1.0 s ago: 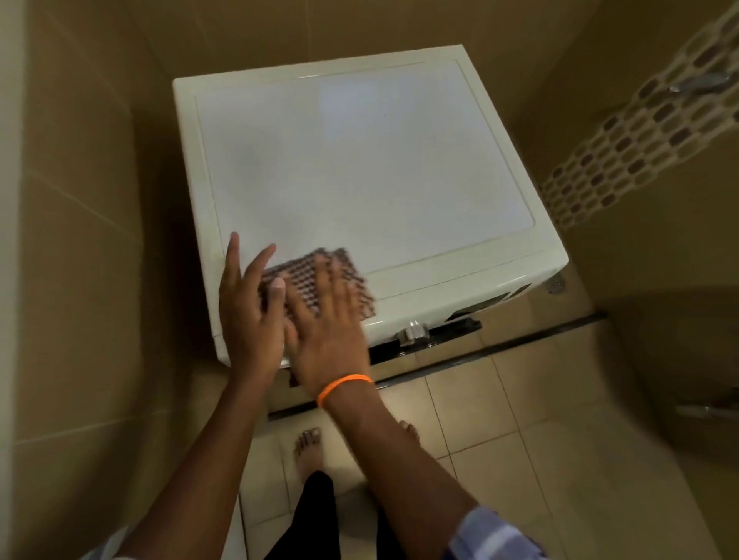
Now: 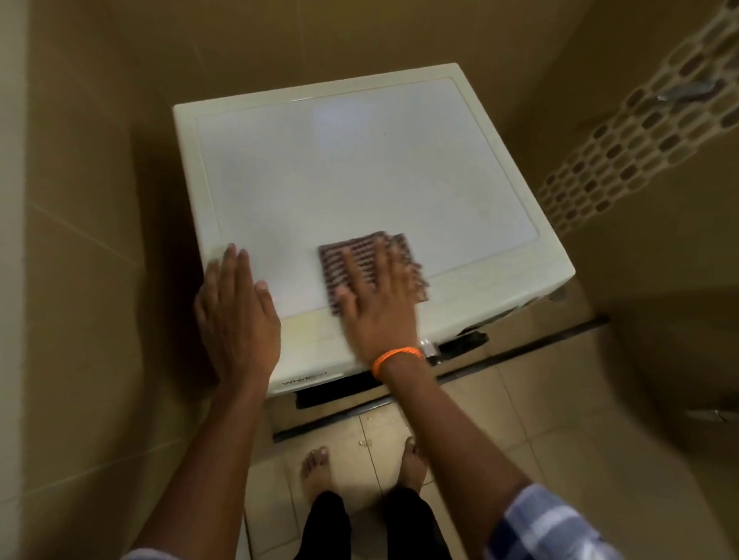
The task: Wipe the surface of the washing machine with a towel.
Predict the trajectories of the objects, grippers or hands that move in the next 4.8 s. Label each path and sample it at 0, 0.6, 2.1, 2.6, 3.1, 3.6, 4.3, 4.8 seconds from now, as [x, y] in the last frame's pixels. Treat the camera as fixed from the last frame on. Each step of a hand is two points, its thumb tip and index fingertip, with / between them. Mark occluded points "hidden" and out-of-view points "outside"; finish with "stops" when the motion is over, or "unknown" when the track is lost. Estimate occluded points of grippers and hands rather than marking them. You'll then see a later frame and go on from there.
checkered towel: [372, 271] [508, 218] [252, 216] [484, 160] [237, 197] [469, 148] [300, 137] [422, 110]
left hand: [258, 285]/[236, 253] [266, 279]/[238, 248] [273, 282]/[221, 246] [269, 281]/[217, 251] [280, 284]/[238, 244] [248, 208]/[233, 193] [250, 207]/[212, 171] [251, 206]/[214, 173]
right hand: [346, 289]/[352, 249] [482, 224]/[493, 196] [222, 242]/[223, 209] [462, 163]/[474, 144] [212, 222]/[207, 186] [444, 150]/[459, 133] [281, 151]/[282, 126] [395, 112]/[411, 100]

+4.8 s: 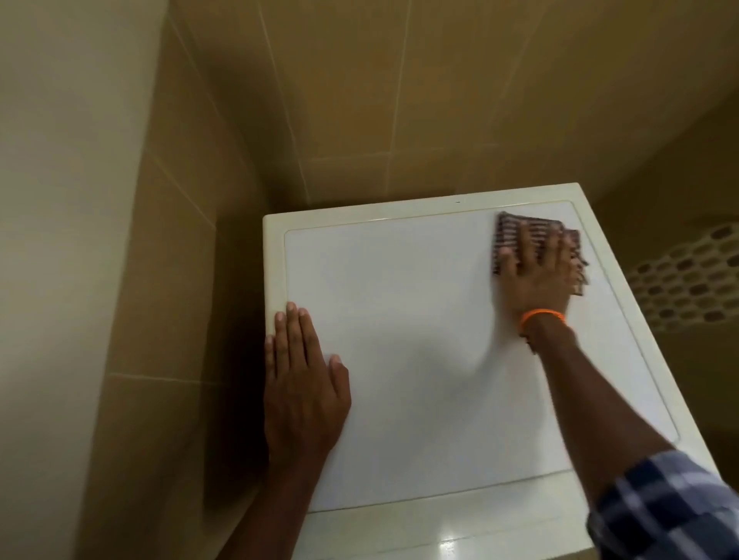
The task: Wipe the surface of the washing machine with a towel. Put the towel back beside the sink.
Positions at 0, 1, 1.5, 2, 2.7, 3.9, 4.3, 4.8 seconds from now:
checkered towel: [538, 251] [579, 226] [423, 393] [521, 558] [666, 533] outside outside outside
left hand: [330, 356]/[296, 312] [327, 352]/[294, 310] [346, 383]/[342, 346] [423, 521]/[448, 507] outside/[457, 536] outside outside outside
right hand: [505, 252]/[523, 231] [548, 220]/[569, 203] [401, 421]/[405, 374] outside/[527, 528] [651, 540]/[640, 516] outside outside outside

